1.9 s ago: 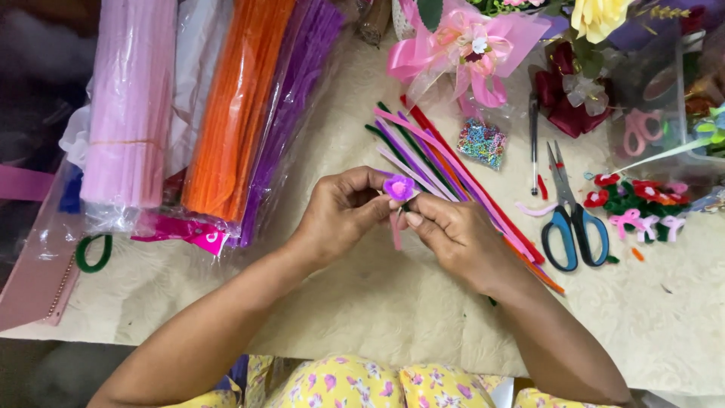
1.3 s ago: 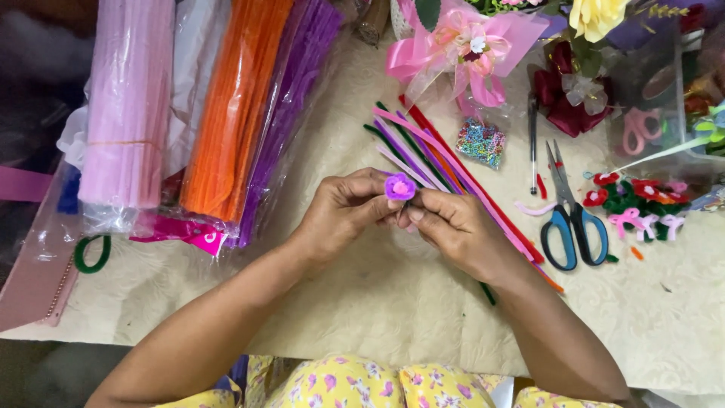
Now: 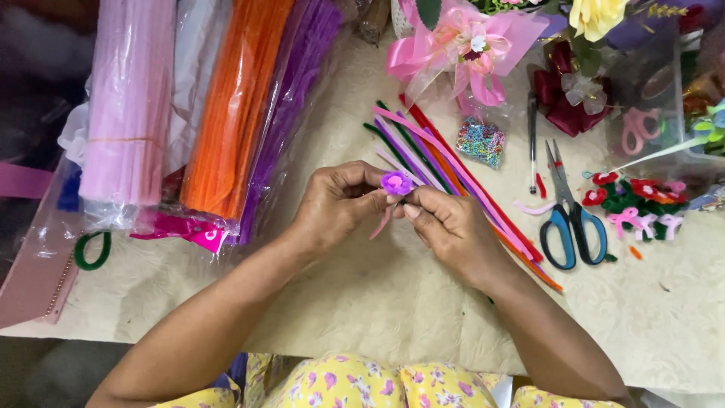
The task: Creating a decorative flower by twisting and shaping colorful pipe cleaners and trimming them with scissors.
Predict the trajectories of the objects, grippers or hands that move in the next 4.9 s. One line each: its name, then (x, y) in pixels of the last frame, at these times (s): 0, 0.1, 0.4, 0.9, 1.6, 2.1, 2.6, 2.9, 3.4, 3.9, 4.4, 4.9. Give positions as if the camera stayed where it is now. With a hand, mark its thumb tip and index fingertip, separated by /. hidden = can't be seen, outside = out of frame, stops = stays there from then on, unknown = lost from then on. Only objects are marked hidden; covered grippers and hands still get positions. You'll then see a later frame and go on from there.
left hand: (398, 197)/(397, 185) (400, 199)/(396, 188) (401, 196)/(409, 181) (399, 199)/(395, 191) (403, 197)/(411, 191) (397, 196)/(396, 190) (398, 194)/(403, 194) (407, 202)/(400, 194) (401, 197)/(407, 196) (405, 204)/(393, 197) (398, 195)/(400, 188) (406, 203)/(404, 189)

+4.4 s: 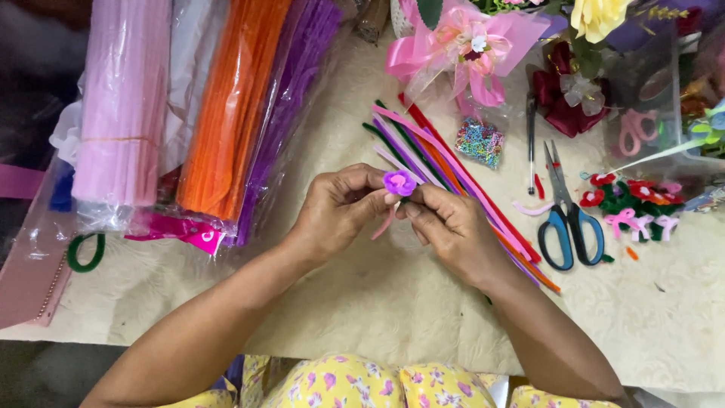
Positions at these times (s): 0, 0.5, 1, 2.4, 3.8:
purple pipe cleaner flower with pink and green stem: (400, 184) (397, 185) (392, 186) (398, 177) (431, 191)
left hand: (398, 197)/(400, 190) (406, 205)/(404, 191) (398, 204)/(393, 198) (398, 204)/(398, 196) (425, 214)/(411, 215)
right hand: (410, 210)/(399, 222) (407, 210)/(401, 229) (408, 215)/(396, 227) (405, 208)/(396, 225) (437, 225)/(429, 225)

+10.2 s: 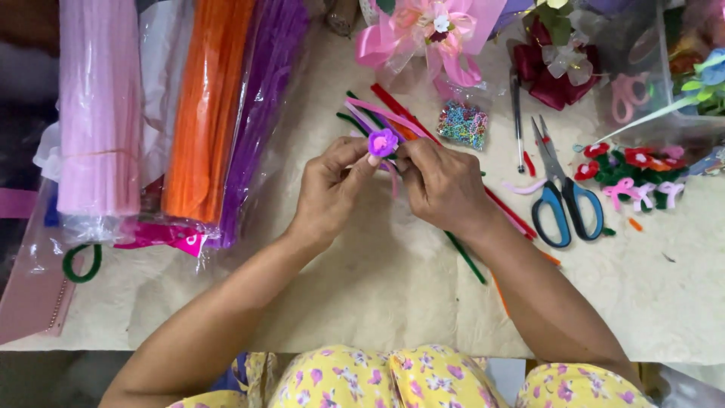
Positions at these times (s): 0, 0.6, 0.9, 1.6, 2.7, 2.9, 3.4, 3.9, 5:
purple pipe cleaner flower with pink and green stem: (383, 144) (371, 153) (364, 150) (356, 163) hidden hidden hidden (359, 158) (359, 158)
dark green pipe cleaner: (372, 116) (372, 116) (372, 116) (385, 132) (429, 120) (429, 124) (512, 52) (496, 38) (488, 69)
left hand: (375, 155)/(382, 144) (366, 169)/(370, 171) (358, 168)/(363, 168) (354, 181)/(353, 147) (381, 174)/(397, 106) (391, 134)/(397, 111) (434, 122)/(406, 140) (466, 117)/(461, 152) (463, 148)/(462, 140)
right hand: (406, 160)/(399, 161) (391, 172)/(396, 180) (391, 178)/(394, 179) (421, 167)/(420, 159) (479, 132)/(469, 126) (469, 129)/(463, 121) (549, 71)/(523, 104) (533, 62)/(498, 86) (528, 83)/(490, 94)

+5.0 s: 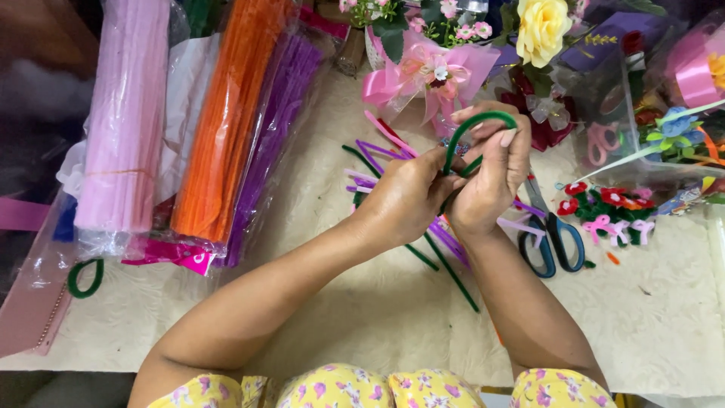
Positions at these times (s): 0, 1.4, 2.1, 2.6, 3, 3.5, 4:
dark green pipe cleaner: (485, 116) (473, 135) (435, 195) (426, 193) (421, 190) (417, 184) (424, 188)
blue and black scissors: (545, 223) (545, 223) (549, 221) (563, 215) (635, 226) (576, 251) (460, 271)
pale pink pipe cleaner: (458, 206) (458, 206) (458, 206) (463, 209) (498, 228) (469, 233) (469, 233)
left hand: (459, 180)/(457, 173) (409, 199)/(420, 188) (399, 244)/(395, 259) (396, 245)/(387, 263) (386, 240)/(381, 256) (387, 235)/(377, 249) (382, 249)/(381, 245)
right hand: (516, 127)/(484, 135) (485, 138)/(476, 144) (556, 254)/(572, 236) (574, 249)/(599, 231) (632, 266)/(705, 236) (585, 290)/(608, 258) (494, 293)/(440, 305)

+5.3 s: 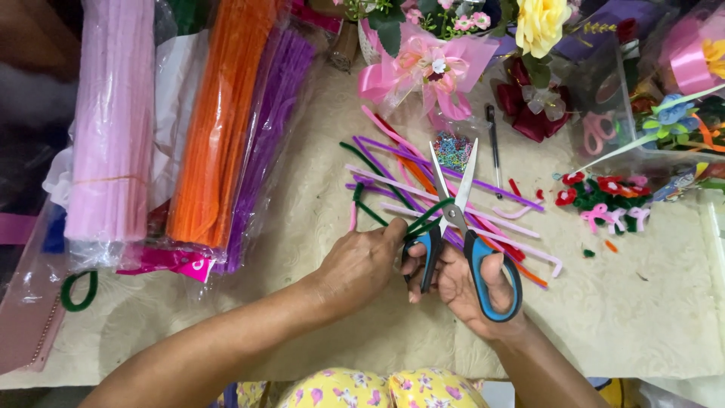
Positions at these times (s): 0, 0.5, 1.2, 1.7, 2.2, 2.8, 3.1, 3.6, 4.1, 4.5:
dark green pipe cleaner: (436, 211) (438, 220) (423, 195) (409, 182) (441, 176) (515, 117) (511, 132) (462, 120) (453, 145) (451, 135)
short dark green pipe cleaner piece: hidden hidden hidden (394, 177) (392, 180) (404, 202) (413, 218) stops
blue and black scissors: (457, 232) (456, 232) (533, 195) (537, 187) (595, 210) stops
left hand: (387, 255)/(395, 247) (390, 260)/(400, 254) (406, 232)/(393, 245) (401, 209)/(386, 221) (397, 204)/(393, 217) (468, 177)/(487, 168) (466, 140)/(476, 131) (454, 124)/(465, 85) (461, 134)/(476, 110) (438, 105)/(453, 97)
right hand: (495, 259)/(413, 247) (492, 255)/(427, 270) (528, 219)/(550, 220) (520, 196)/(532, 188) (450, 166)/(439, 167) (515, 107)/(507, 107) (514, 115)/(498, 122) (486, 148)/(487, 160) (494, 165)/(472, 161) (452, 158)/(468, 144)

